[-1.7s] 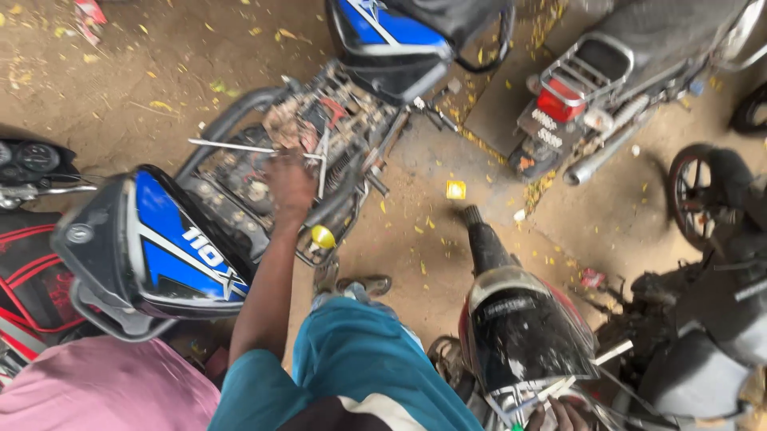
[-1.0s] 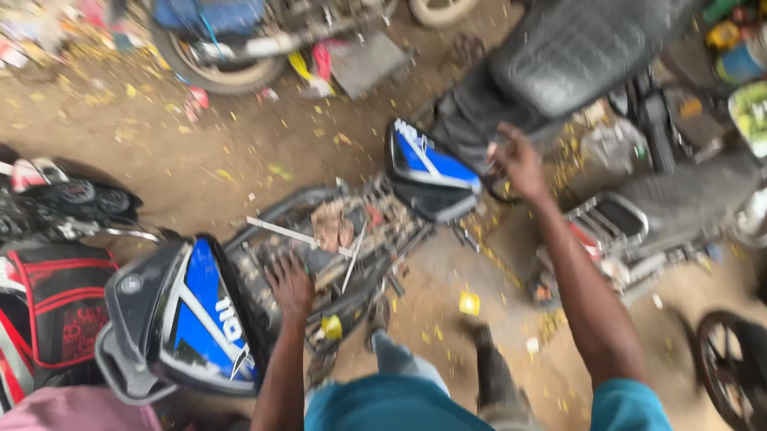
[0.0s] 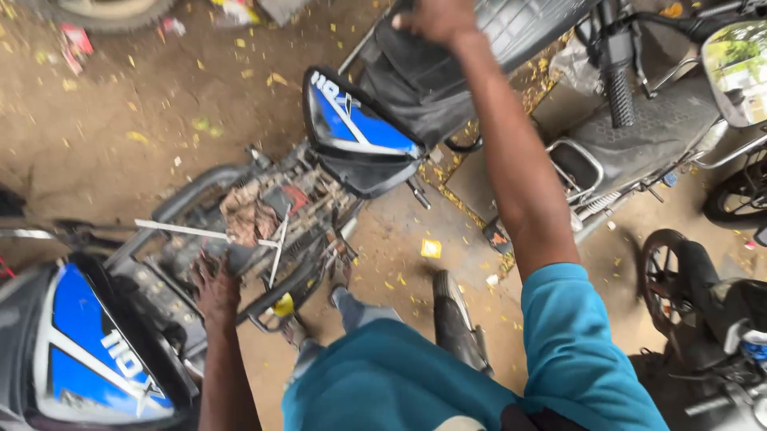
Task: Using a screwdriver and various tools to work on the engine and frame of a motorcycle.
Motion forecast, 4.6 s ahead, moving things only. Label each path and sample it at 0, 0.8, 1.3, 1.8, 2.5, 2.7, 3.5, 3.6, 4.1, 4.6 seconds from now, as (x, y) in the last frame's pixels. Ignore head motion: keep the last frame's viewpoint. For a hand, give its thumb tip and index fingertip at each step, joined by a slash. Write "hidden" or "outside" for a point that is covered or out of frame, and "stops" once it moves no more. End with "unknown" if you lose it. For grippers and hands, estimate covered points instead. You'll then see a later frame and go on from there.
left hand: (242, 278)/(226, 249) (247, 289)/(241, 263) (225, 269)/(219, 264) (238, 269)/(231, 262) (241, 277)/(236, 263) (241, 282)/(237, 266) (246, 288)/(237, 268) (247, 287)/(238, 268) (246, 286)/(236, 260) (243, 275)/(238, 255)
right hand: (409, 29)/(410, 11) (410, 109)/(415, 95) (396, 116)/(405, 88) (391, 117)/(396, 87) (387, 107)/(391, 83) (388, 106)/(391, 82) (390, 110)/(393, 88) (391, 110)/(393, 87) (396, 115)/(402, 91) (405, 111)/(409, 86)

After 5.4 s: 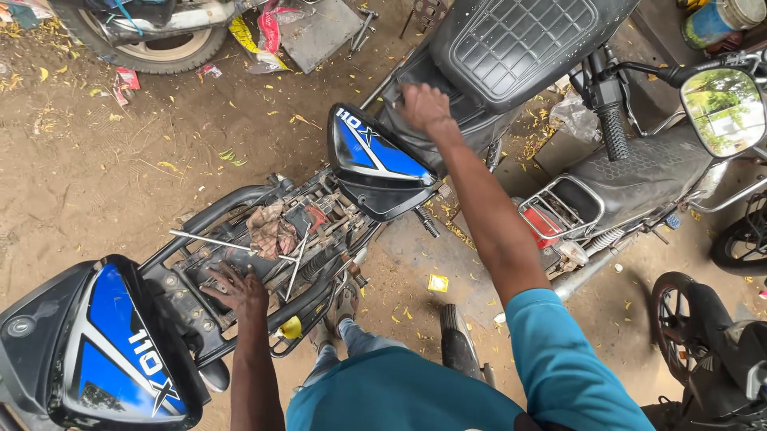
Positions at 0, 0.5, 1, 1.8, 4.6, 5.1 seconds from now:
left hand: (251, 286)/(250, 265) (252, 271)/(246, 266) (254, 268)/(248, 258) (260, 266)/(256, 262) (256, 296)/(253, 281) (270, 302)/(264, 290)
right hand: (395, 106)/(399, 89) (390, 105)/(393, 87) (396, 114)/(401, 98) (407, 81)/(406, 72) outside unknown

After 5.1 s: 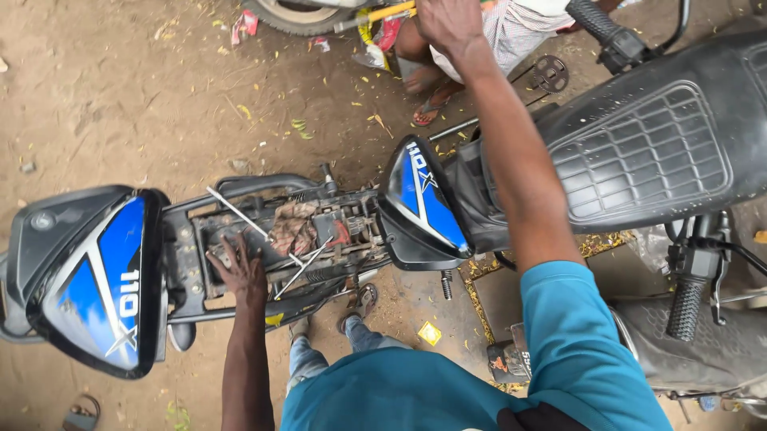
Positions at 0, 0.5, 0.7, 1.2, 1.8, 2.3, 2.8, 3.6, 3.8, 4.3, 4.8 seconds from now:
long yellow-shaft screwdriver with green handle: hidden (236, 157) (179, 226) (232, 218) (184, 241) (182, 235) (200, 234) (295, 253) (294, 262) (291, 268) (330, 261)
short yellow-shaft screwdriver with green handle: hidden hidden hidden (243, 236) (283, 207) (259, 199) (256, 201) (164, 192) stops
left hand: (256, 266)/(257, 251) (268, 263)/(262, 239) (291, 254)/(271, 229) (257, 250)/(271, 249) (199, 269)/(220, 271) (198, 268)/(219, 275) (216, 266)/(236, 271) (244, 203)/(263, 195) (240, 189)/(258, 197) (249, 181)/(262, 189) (296, 198)/(313, 196)

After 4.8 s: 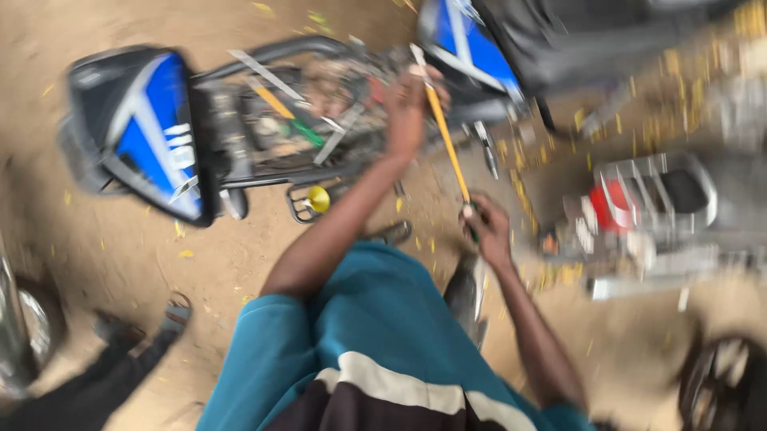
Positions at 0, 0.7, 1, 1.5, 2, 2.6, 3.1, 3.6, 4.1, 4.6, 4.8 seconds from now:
long yellow-shaft screwdriver with green handle: (449, 150) (486, 170) (461, 153) (443, 127) (449, 112) (449, 108) (426, 117) stops
left hand: (417, 74)/(432, 75) (393, 122)/(394, 118) (388, 114)/(389, 108) (427, 64)/(429, 61) (443, 53)/(443, 45) (437, 45)/(441, 41) (417, 41)/(423, 44) (411, 46)/(419, 42) stops
right hand: (466, 210)/(462, 199) (491, 217)/(495, 206) (467, 192)/(472, 180) (454, 168)/(455, 157) (456, 161)/(459, 150) (454, 159)/(462, 146) (434, 166)/(431, 157) (446, 159)/(448, 150) (432, 161)/(434, 159) (438, 159)/(437, 159) (445, 162)/(445, 160)

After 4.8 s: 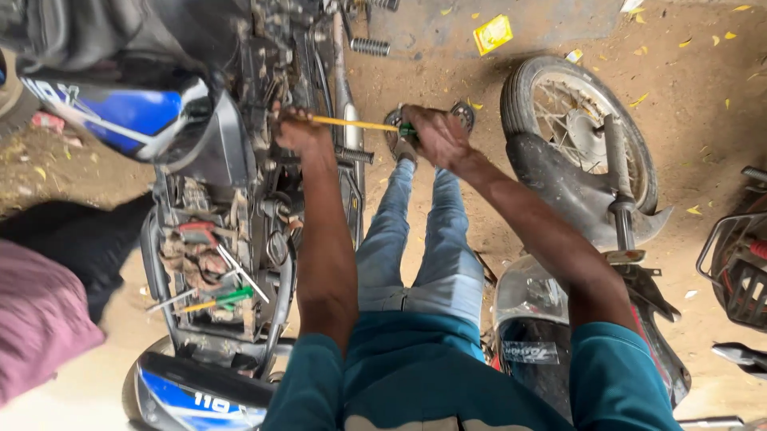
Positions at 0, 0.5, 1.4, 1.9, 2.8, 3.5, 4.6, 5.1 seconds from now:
long yellow-shaft screwdriver with green handle: (354, 123) (353, 113) (367, 115) (372, 121) (357, 119) (357, 114) stops
left hand: (276, 110)/(276, 95) (285, 102)/(292, 96) (304, 101)/(308, 98) (282, 109)/(286, 99) (264, 112)/(269, 101) (263, 108)/(268, 99) (264, 102)/(270, 94) (263, 101)/(269, 91)
right hand: (412, 132)/(411, 126) (399, 123)/(398, 118) (381, 118)/(380, 117) (385, 121)/(384, 118) (374, 117)/(372, 116) (365, 107)/(367, 110) (357, 109)/(357, 109) (359, 116)/(357, 106)

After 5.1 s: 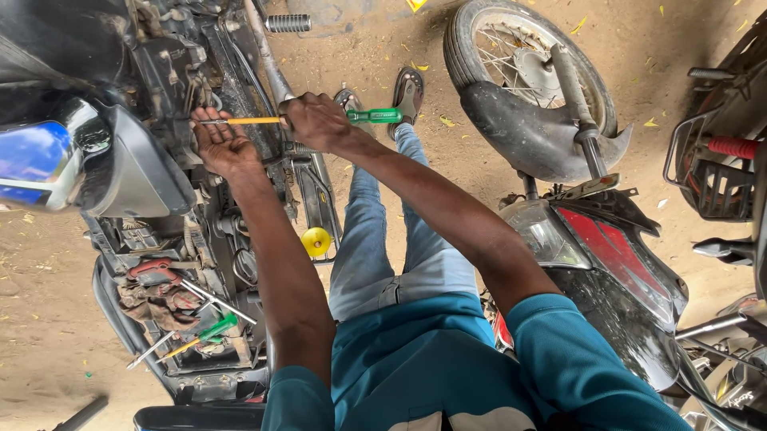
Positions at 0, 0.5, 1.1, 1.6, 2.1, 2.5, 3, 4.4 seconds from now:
long yellow-shaft screwdriver with green handle: (295, 119) (294, 117) (299, 122) (298, 121) (296, 118) (297, 127) (299, 130) (308, 130)
left hand: (190, 123)/(194, 112) (189, 126)/(193, 115) (192, 129)/(197, 116) (191, 132)/(195, 120) (190, 135)/(193, 122) (192, 134)/(195, 120) (195, 128)/(200, 116) (208, 137)/(210, 126)
right hand: (294, 124)/(290, 115) (287, 114)/(291, 114) (295, 118)/(289, 121) (288, 126)/(291, 122) (284, 114)/(286, 119) (286, 130)/(289, 123) (287, 136)/(292, 133) (293, 130)/(296, 128)

